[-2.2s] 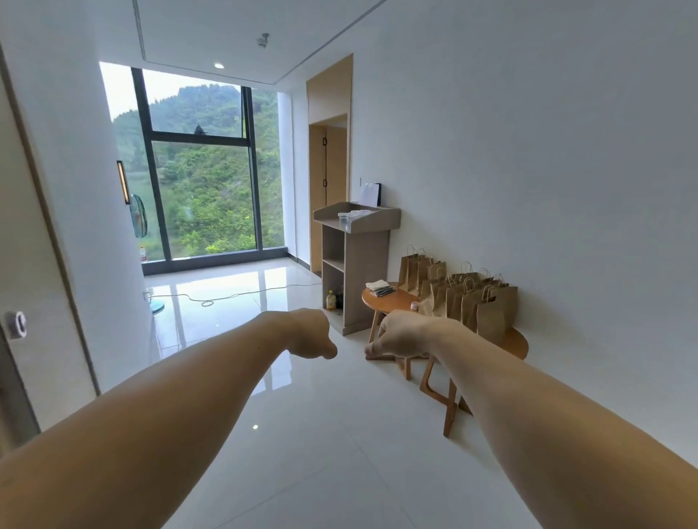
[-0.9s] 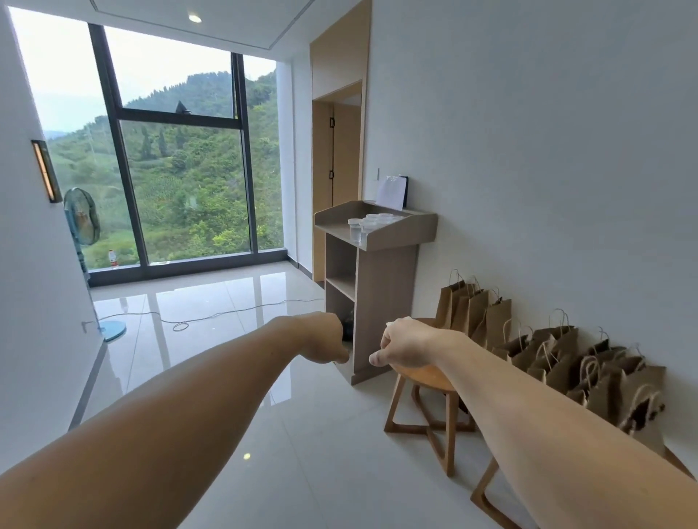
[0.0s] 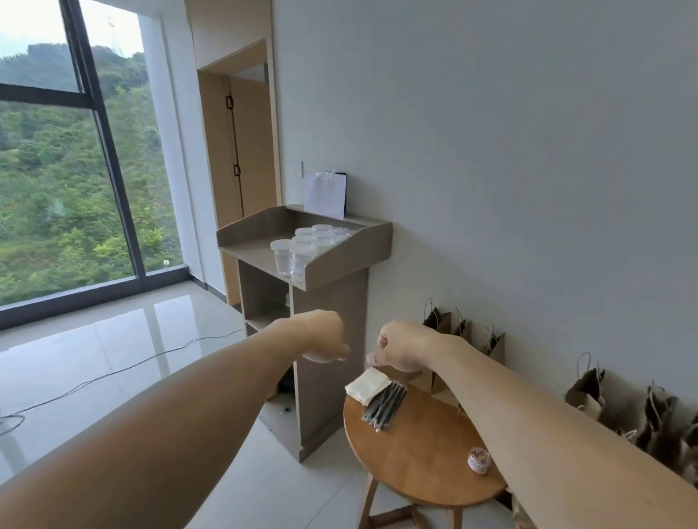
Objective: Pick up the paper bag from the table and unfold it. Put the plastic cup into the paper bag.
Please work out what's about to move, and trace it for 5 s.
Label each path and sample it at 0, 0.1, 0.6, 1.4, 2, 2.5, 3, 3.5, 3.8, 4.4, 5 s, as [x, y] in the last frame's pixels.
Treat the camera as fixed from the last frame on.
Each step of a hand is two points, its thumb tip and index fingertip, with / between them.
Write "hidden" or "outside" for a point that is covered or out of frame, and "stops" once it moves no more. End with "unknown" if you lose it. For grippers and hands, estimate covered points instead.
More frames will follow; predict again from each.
brown paper bag: [494, 349] [494, 349] [494, 349] [494, 349] [485, 353] [489, 331] [448, 360] [429, 384] [429, 385] [417, 354] [417, 354]
right hand: [367, 358]/[386, 364] [370, 348]/[390, 355] [408, 304]/[422, 305] [457, 326]/[463, 327] [495, 350]/[496, 355] [502, 337]/[498, 340] [469, 373]/[475, 374] [450, 396]/[458, 395] [440, 393]/[451, 399] [431, 336]/[443, 330] [360, 253]/[366, 246]

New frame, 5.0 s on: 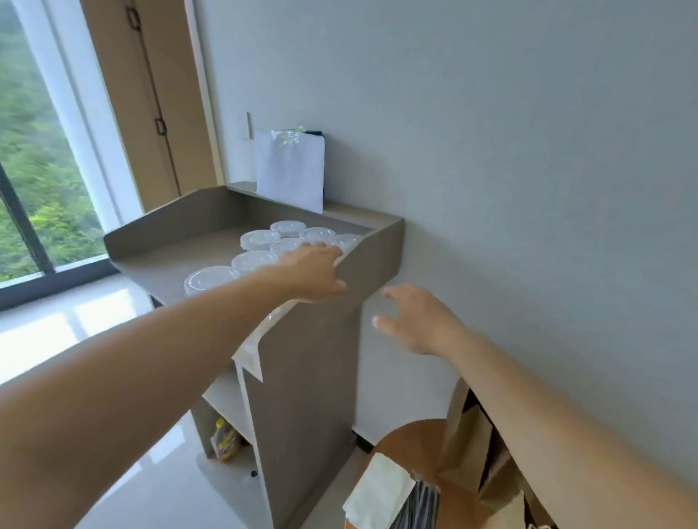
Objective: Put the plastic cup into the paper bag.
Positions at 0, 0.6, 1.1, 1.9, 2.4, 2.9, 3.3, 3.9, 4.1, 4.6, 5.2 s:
brown paper bag: [518, 513] [518, 513] [518, 513] [518, 513] [518, 513] [518, 513] outside outside outside outside outside
clear lidded plastic cup: [209, 284] [209, 284] [201, 293] [428, 278] [586, 451] [554, 474] [561, 488] [556, 507] outside outside outside
left hand: [341, 284]/[338, 258] [167, 277]/[167, 250] [173, 270]/[175, 246] [374, 263]/[377, 247] [518, 481]/[512, 456] outside outside outside outside outside outside
right hand: [375, 316]/[383, 291] [186, 293]/[206, 261] [192, 299]/[199, 260] [411, 276]/[441, 229] [568, 450]/[595, 397] [535, 477]/[569, 437] [539, 488]/[581, 452] [538, 522]/[554, 464] outside/[522, 495] outside outside

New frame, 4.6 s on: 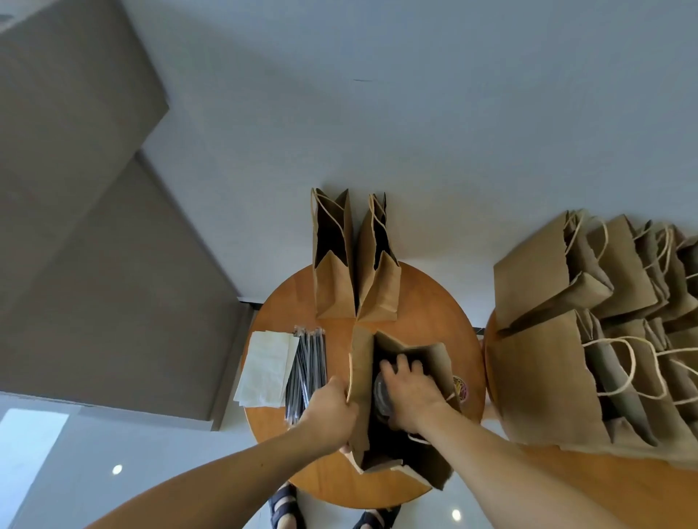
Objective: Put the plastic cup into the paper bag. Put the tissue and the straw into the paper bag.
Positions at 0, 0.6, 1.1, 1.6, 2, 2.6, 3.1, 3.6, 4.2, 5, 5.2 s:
brown paper bag: [398, 409] [382, 412] [376, 399] [395, 395] [383, 398] stops
clear lidded plastic cup: [384, 395] [367, 412] [391, 414] stops
white tissue: [266, 369] [266, 369] [266, 369] [266, 369] [266, 369] [266, 369] [269, 366] [266, 363] [271, 365] [271, 346] [279, 322]
wrapped black straw: hidden hidden hidden hidden hidden hidden hidden hidden [315, 373] [304, 348] [281, 320]
left hand: [352, 399]/[355, 396] [337, 403]/[339, 396] [350, 394]/[349, 406] [358, 396]/[363, 410] [369, 440]/[363, 388] [261, 347]/[258, 325] [248, 357]/[249, 342] [251, 349]/[248, 339] [265, 358]/[265, 357] [262, 334]/[266, 332] [266, 322]/[276, 315]
right hand: [391, 420]/[382, 367] [372, 426]/[366, 374] [407, 358]/[430, 337] [426, 349]/[429, 357] [413, 328]/[422, 332] [288, 328]/[296, 339] [279, 367]/[288, 365] [278, 358]/[278, 363] [314, 366]/[317, 366] [305, 349]/[304, 347] [280, 333]/[279, 329]

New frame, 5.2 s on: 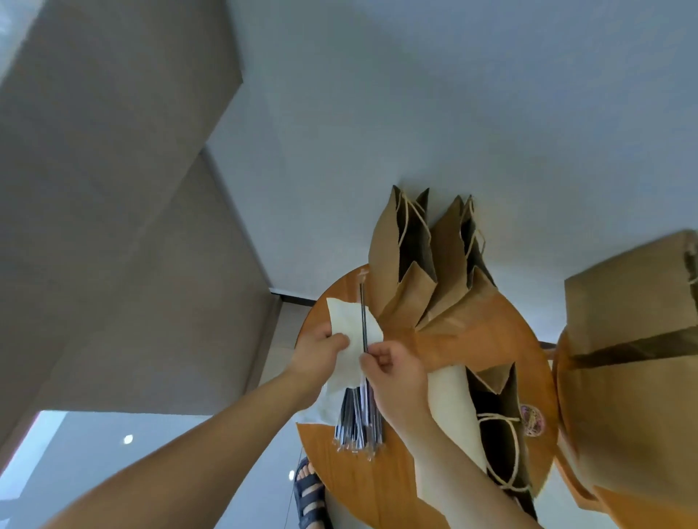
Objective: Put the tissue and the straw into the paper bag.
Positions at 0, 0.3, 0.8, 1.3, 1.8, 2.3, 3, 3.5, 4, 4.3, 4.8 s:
brown paper bag: [478, 436] [478, 436] [478, 436] [478, 436] [478, 436] [477, 462] [480, 460] [493, 460] [478, 449] [470, 444] [476, 445]
white tissue: [352, 340] [389, 320] [539, 301] [626, 359] [541, 327] [496, 389] [464, 418] [458, 431] [500, 459] hidden hidden
wrapped black straw: [364, 344] [393, 332] [526, 297] [607, 354] [529, 327] [486, 386] [461, 443] [451, 429] hidden hidden hidden
left hand: [343, 342]/[352, 333] [403, 317]/[393, 309] [541, 283]/[526, 281] [634, 270]/[624, 267] [509, 524]/[455, 465] [458, 448]/[458, 471] [454, 470]/[459, 495] [455, 465]/[454, 485] [506, 482]/[475, 428] [520, 516]/[483, 433] [480, 457]/[480, 479]
right hand: [361, 357]/[363, 354] [389, 338]/[391, 341] [527, 307]/[532, 284] [591, 353]/[590, 329] [529, 328]/[528, 324] [487, 403]/[500, 416] [457, 434]/[449, 432] [459, 434]/[470, 418] [569, 392]/[566, 372] [543, 425]/[516, 433] [520, 433]/[511, 400]

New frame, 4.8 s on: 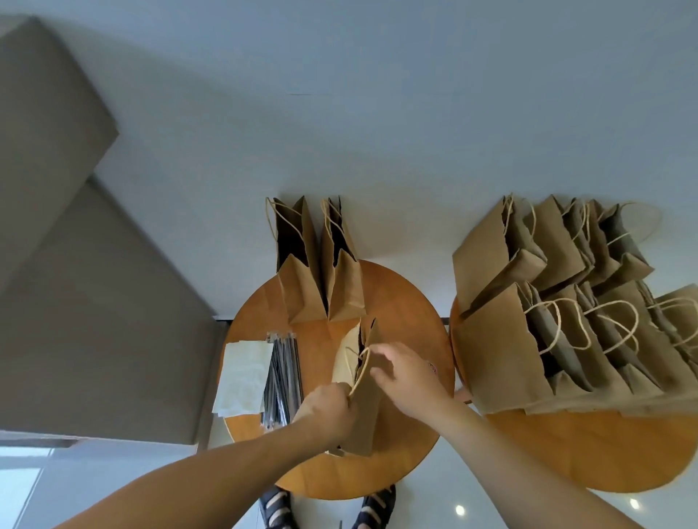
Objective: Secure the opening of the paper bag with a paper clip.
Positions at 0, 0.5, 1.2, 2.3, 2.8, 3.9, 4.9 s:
brown paper bag: [356, 390] [367, 395] [378, 379] [377, 373] [365, 386] [361, 400] [361, 399]
red paper clip: hidden hidden hidden [425, 352] [368, 356] [364, 368] [362, 372]
left hand: [349, 395]/[348, 410] [351, 369]/[336, 388] [345, 366]/[338, 378] [346, 364]/[344, 373] [348, 360]/[343, 372] [359, 368]/[354, 372] [358, 371]/[350, 376]
right hand: [371, 366]/[368, 344] [377, 365]/[377, 352] [427, 360]/[434, 375] [427, 346]/[426, 350] [374, 353]/[372, 355] [366, 361]/[362, 359] [366, 372]/[366, 369]

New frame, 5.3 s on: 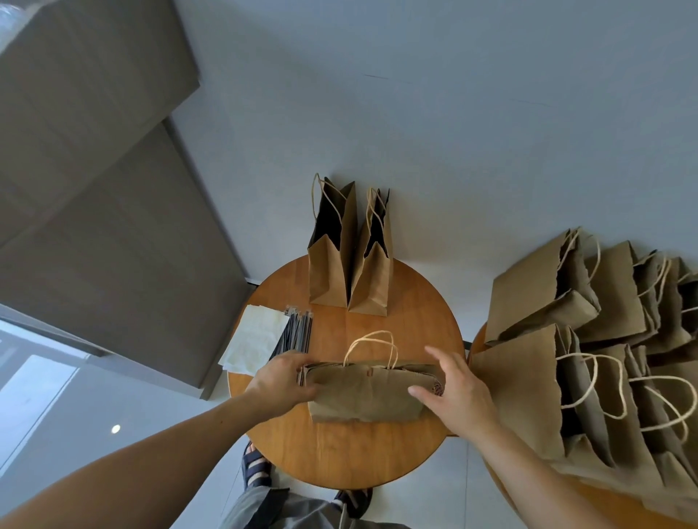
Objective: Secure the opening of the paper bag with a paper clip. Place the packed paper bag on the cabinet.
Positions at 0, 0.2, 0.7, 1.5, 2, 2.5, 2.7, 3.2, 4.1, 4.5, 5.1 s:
brown paper bag: [368, 390] [368, 393] [326, 393] outside hidden outside outside outside outside outside outside
red paper clip: [370, 372] [370, 373] [320, 352] outside hidden outside outside outside outside outside outside
left hand: [321, 388]/[321, 367] [312, 385]/[308, 388] [255, 373]/[255, 391] outside unknown
right hand: [408, 386]/[422, 348] [418, 386]/[421, 382] [387, 351]/[387, 351] outside outside outside outside outside outside outside outside

